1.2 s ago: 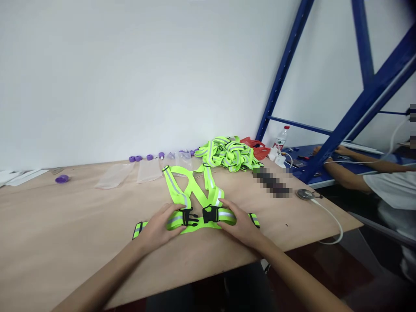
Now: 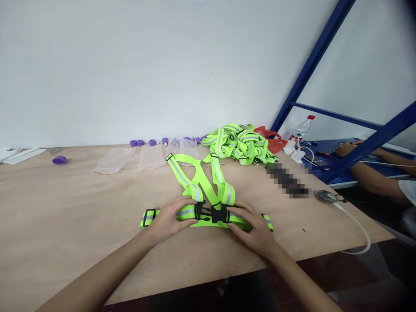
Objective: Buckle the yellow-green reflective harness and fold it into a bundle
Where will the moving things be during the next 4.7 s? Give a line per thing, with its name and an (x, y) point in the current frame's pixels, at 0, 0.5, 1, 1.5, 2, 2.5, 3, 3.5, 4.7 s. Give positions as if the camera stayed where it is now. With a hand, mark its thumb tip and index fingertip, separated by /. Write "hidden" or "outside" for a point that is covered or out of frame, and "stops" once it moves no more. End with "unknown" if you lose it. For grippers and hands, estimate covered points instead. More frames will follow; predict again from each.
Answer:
yellow-green reflective harness: (206, 197) (209, 197) (209, 198) (209, 197) (210, 198) (209, 201) (210, 201) (216, 210) (208, 215)
left hand: (197, 219)/(198, 204) (201, 220)/(200, 206) (204, 224)/(200, 207) (206, 224)/(203, 208) (207, 223)/(205, 208) (182, 223)/(183, 202) (160, 231)/(166, 213) (156, 248)/(167, 227) (139, 257)/(151, 233)
right hand: (231, 220)/(226, 209) (232, 220)/(229, 205) (229, 222)/(229, 207) (229, 221)/(230, 207) (227, 222)/(226, 208) (243, 226)/(240, 207) (268, 230)/(263, 212) (293, 222)/(276, 208) (276, 240)/(266, 228)

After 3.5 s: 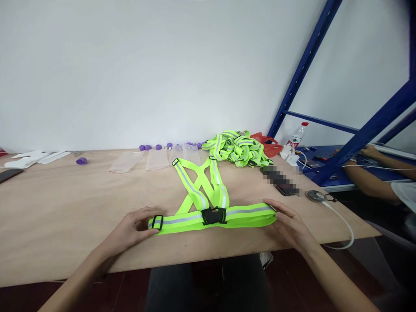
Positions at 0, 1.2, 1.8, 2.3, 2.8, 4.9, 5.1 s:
yellow-green reflective harness: (209, 200) (202, 205) (203, 208) (204, 210) (201, 205) (205, 204) (204, 205)
left hand: (159, 227)/(168, 213) (145, 235)/(155, 218) (139, 240)/(148, 225) (144, 245)/(155, 220) (230, 276)/(248, 261) (226, 241)/(238, 236) (228, 243)/(243, 237)
right hand: (273, 210)/(262, 201) (261, 228)/(253, 219) (271, 235)/(261, 226) (264, 241)/(256, 236) (224, 204)/(218, 190) (176, 168)/(174, 168) (179, 168)/(175, 168)

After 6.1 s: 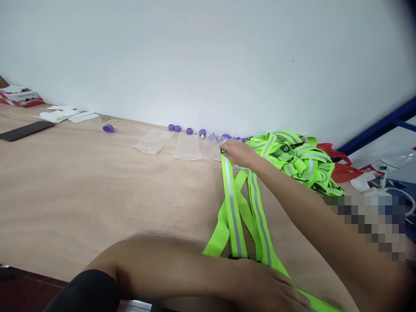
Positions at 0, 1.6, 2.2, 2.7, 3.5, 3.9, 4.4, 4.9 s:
yellow-green reflective harness: (246, 229) (247, 229) (255, 233) (243, 238) (254, 246) (258, 249) (254, 243) (249, 238)
left hand: outside outside (286, 306)/(291, 301) unknown
right hand: (225, 152)/(220, 150) (213, 160)/(209, 160) (377, 285)/(370, 285) outside outside/(341, 300) (309, 309)/(296, 304) (363, 285)/(359, 286) (350, 303)/(346, 291)

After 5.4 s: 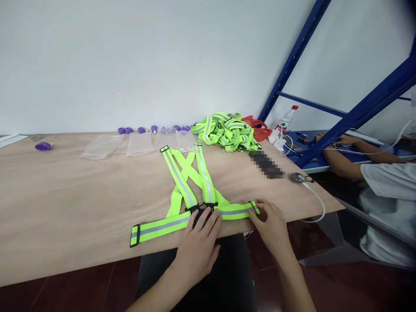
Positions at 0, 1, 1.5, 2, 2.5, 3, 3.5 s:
left hand: (218, 241)/(224, 217) (219, 241)/(224, 216) (224, 244)/(225, 220) (222, 239)/(227, 219) (204, 240)/(211, 232) (195, 227)/(201, 214) (192, 227)/(198, 217)
right hand: (250, 207)/(254, 209) (263, 205)/(257, 196) (232, 200)/(220, 190) (202, 219)/(197, 216) (222, 218)/(222, 200) (224, 214)/(217, 198) (228, 214)/(213, 210)

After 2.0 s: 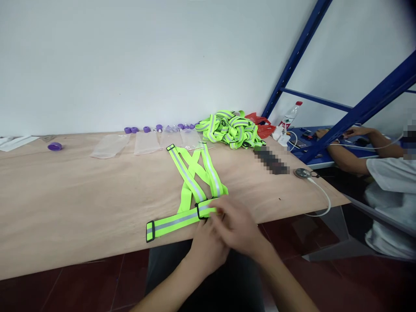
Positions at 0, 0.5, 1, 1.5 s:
left hand: (230, 231)/(234, 213) (214, 231)/(222, 224) (204, 220)/(210, 208) (202, 220)/(206, 210)
right hand: (213, 212)/(207, 209) (230, 212)/(229, 195) (231, 208)/(224, 193) (235, 208)/(220, 204)

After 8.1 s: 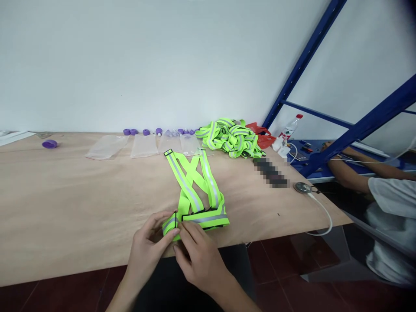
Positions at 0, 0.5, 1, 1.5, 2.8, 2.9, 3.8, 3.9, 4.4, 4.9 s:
left hand: (176, 229)/(174, 215) (170, 230)/(169, 212) (168, 230)/(163, 212) (168, 227)/(164, 212) (222, 225)/(223, 202) (227, 227)/(228, 208) (221, 226)/(224, 209) (218, 225)/(220, 212) (199, 228)/(200, 210) (189, 229)/(194, 213)
right hand: (178, 245)/(169, 229) (180, 246)/(169, 222) (177, 248)/(165, 223) (197, 243)/(183, 237) (192, 249)/(189, 230) (193, 249)/(188, 234) (226, 245)/(217, 231) (222, 236)/(216, 215) (214, 230)/(207, 210) (212, 229)/(206, 210)

